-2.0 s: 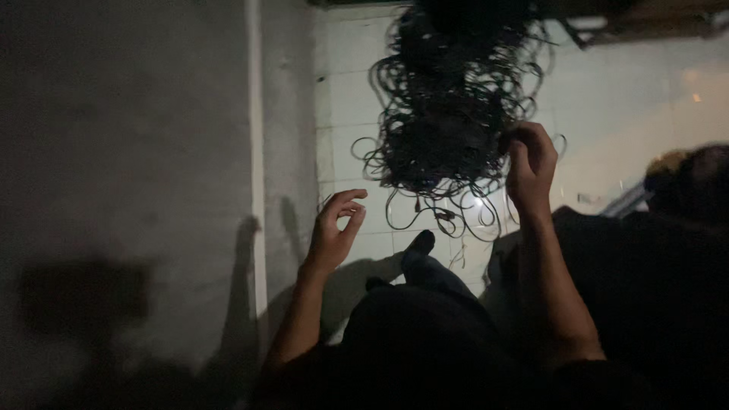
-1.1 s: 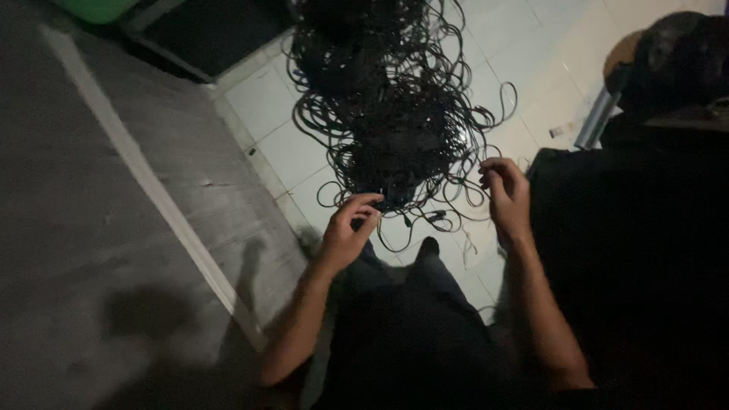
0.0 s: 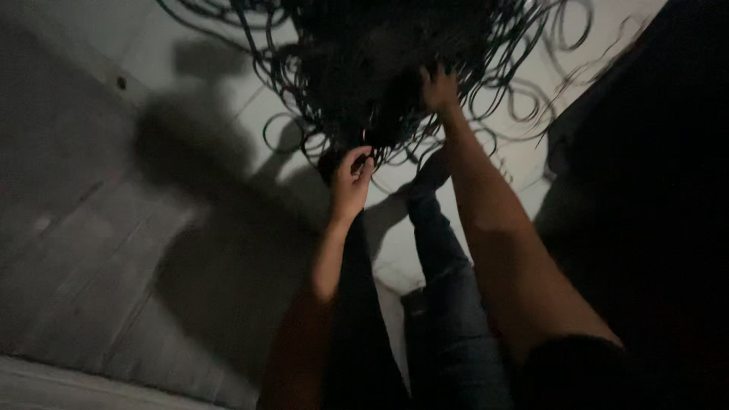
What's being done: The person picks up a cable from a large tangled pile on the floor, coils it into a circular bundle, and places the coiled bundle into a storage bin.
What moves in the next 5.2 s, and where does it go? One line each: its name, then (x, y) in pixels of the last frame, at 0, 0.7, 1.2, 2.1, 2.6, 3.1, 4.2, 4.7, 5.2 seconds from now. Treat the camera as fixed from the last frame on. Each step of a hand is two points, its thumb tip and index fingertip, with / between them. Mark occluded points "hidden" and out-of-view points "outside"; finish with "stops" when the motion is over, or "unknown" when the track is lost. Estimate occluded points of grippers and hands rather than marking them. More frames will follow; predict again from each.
black cable: (431, 75) (408, 178) (402, 190) (358, 166) (298, 93) (391, 171) (287, 90) (395, 169) (385, 168)
left hand: (370, 162)/(369, 149) (400, 191)/(410, 166) (357, 188)/(348, 197) (342, 124)/(335, 164) outside/(263, 11) (388, 157)/(372, 171) outside/(268, 36) (405, 117)/(386, 149) (404, 167)/(387, 188)
right hand: (416, 58)/(440, 47) (416, 183)/(417, 193) (450, 201)/(447, 199) (386, 167)/(372, 167) (359, 221)/(355, 206) (424, 188)/(420, 175) (364, 206)/(366, 186) (430, 213)/(432, 203) (432, 158)/(427, 174)

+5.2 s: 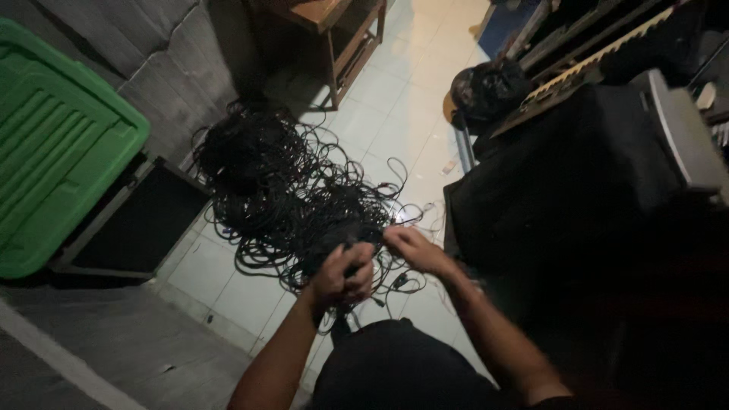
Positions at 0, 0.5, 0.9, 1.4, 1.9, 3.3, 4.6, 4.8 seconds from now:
black cable: (355, 256) (295, 223) (248, 213) (353, 238) (357, 255) (323, 219) (285, 228) (271, 222)
left hand: (356, 243)/(356, 263) (254, 191)/(269, 211) (187, 193)/(221, 204) (350, 219)/(345, 246) (356, 251)/(354, 271) (339, 215)/(329, 236) (258, 213)/(282, 219) (284, 213)/(287, 217)
right hand: (386, 234)/(393, 247) (375, 260)/(381, 274) (380, 282)/(388, 291) (425, 234)/(424, 231) (401, 218)/(406, 232) (393, 261)/(380, 251) (368, 267)/(376, 264) (370, 275)/(369, 273)

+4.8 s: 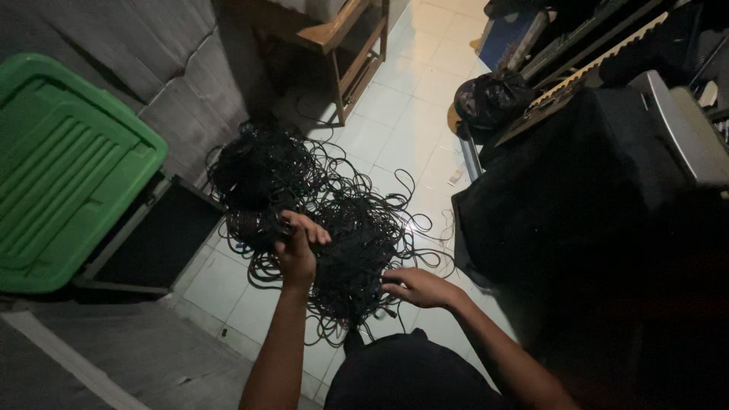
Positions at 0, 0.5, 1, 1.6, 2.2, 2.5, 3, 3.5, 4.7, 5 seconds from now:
black cable: (285, 231) (353, 258) (364, 265) (328, 254) (342, 253) (348, 235) (324, 228) (374, 263) (297, 226) (292, 212)
left hand: (298, 222)/(301, 226) (366, 251)/(358, 269) (368, 274)/(365, 278) (318, 247)/(318, 254) (338, 243)/(341, 252) (338, 210)/(338, 226) (308, 191)/(315, 208) (383, 245)/(385, 261) (285, 210)/(290, 220) (320, 199)/(315, 204)
right hand: (384, 289)/(383, 288) (411, 253)/(410, 246) (387, 264)/(399, 269) (397, 227)/(393, 246) (402, 208)/(398, 227) (390, 248)/(393, 245) (386, 272)/(388, 273) (410, 272)/(411, 260) (395, 295)/(398, 295) (404, 293)/(407, 295)

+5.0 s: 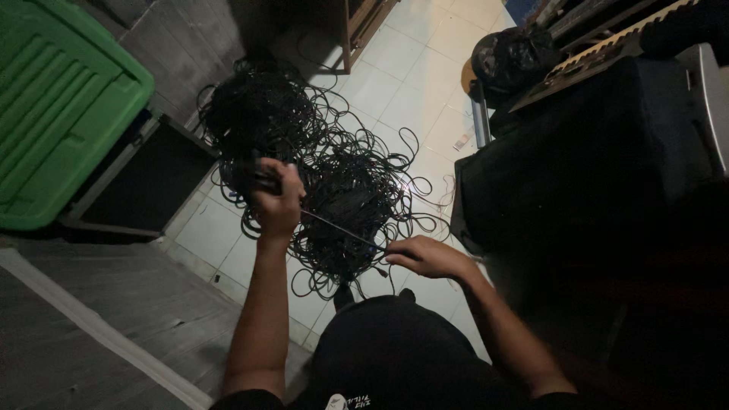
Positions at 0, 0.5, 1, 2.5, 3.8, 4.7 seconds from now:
black cable: (265, 182) (361, 220) (388, 251) (324, 191) (377, 242) (355, 225)
left hand: (295, 167)/(290, 173) (390, 237)/(380, 233) (381, 282)/(382, 271) (362, 200)/(339, 205) (369, 272)/(372, 271) (344, 217)/(348, 225)
right hand: (388, 261)/(391, 262) (427, 214)/(428, 207) (411, 207)/(413, 214) (403, 239)/(403, 231) (391, 207)/(391, 211) (387, 209)/(384, 199)

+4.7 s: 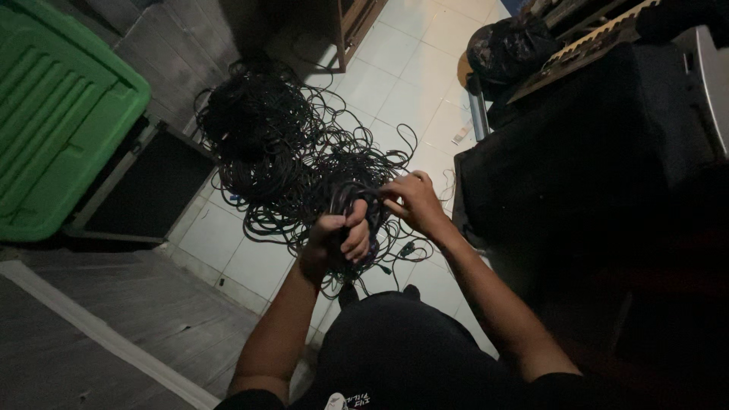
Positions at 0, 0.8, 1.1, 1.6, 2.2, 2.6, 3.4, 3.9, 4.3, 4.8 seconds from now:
black cable: (353, 222) (340, 215) (335, 211) (308, 208) (295, 176) (375, 242) (335, 217) (254, 167) (241, 150) (353, 228)
left hand: (342, 216)/(346, 224) (315, 194)/(325, 207) (308, 194)/(321, 206) (280, 185)/(292, 199) (330, 167)/(322, 171) (385, 220)/(397, 234) (355, 232)/(349, 224) (243, 148)/(254, 152) (273, 137)/(269, 136) (368, 209)/(383, 237)
right hand: (386, 204)/(382, 194) (383, 211)/(380, 198) (408, 198)/(407, 207) (381, 210)/(387, 222) (371, 247)/(369, 244) (402, 220)/(406, 205) (380, 231)/(376, 225) (385, 247)/(392, 251) (387, 267)/(397, 268) (420, 182)/(421, 177)

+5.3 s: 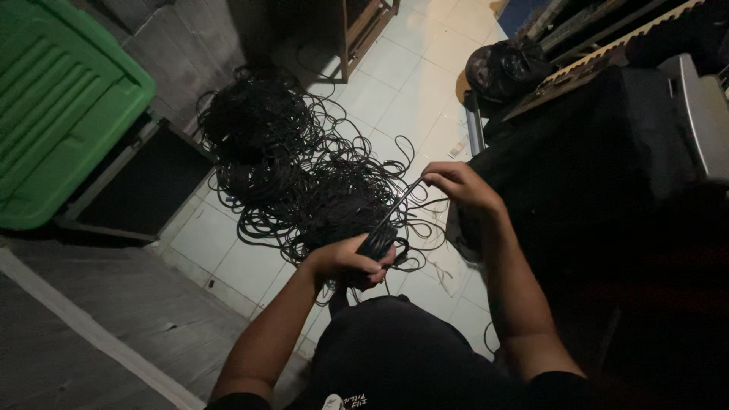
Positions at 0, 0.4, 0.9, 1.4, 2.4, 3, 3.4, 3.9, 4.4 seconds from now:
black cable: (374, 248) (340, 214) (262, 167) (297, 172) (359, 225) (263, 169) (287, 172) (362, 226) (390, 247)
left hand: (378, 271)/(382, 262) (356, 230)/(348, 217) (292, 161)/(276, 156) (328, 176)/(323, 186) (375, 244)/(371, 234) (284, 160)/(276, 154) (324, 170)/(320, 166) (393, 214)/(388, 233) (403, 273)/(400, 259)
right hand: (425, 179)/(423, 182) (387, 200)/(395, 214) (371, 243)/(383, 243) (399, 228)/(399, 221) (396, 191)/(402, 202) (385, 227)/(384, 226) (396, 247)/(392, 239) (419, 209)/(411, 201) (401, 190)/(399, 203)

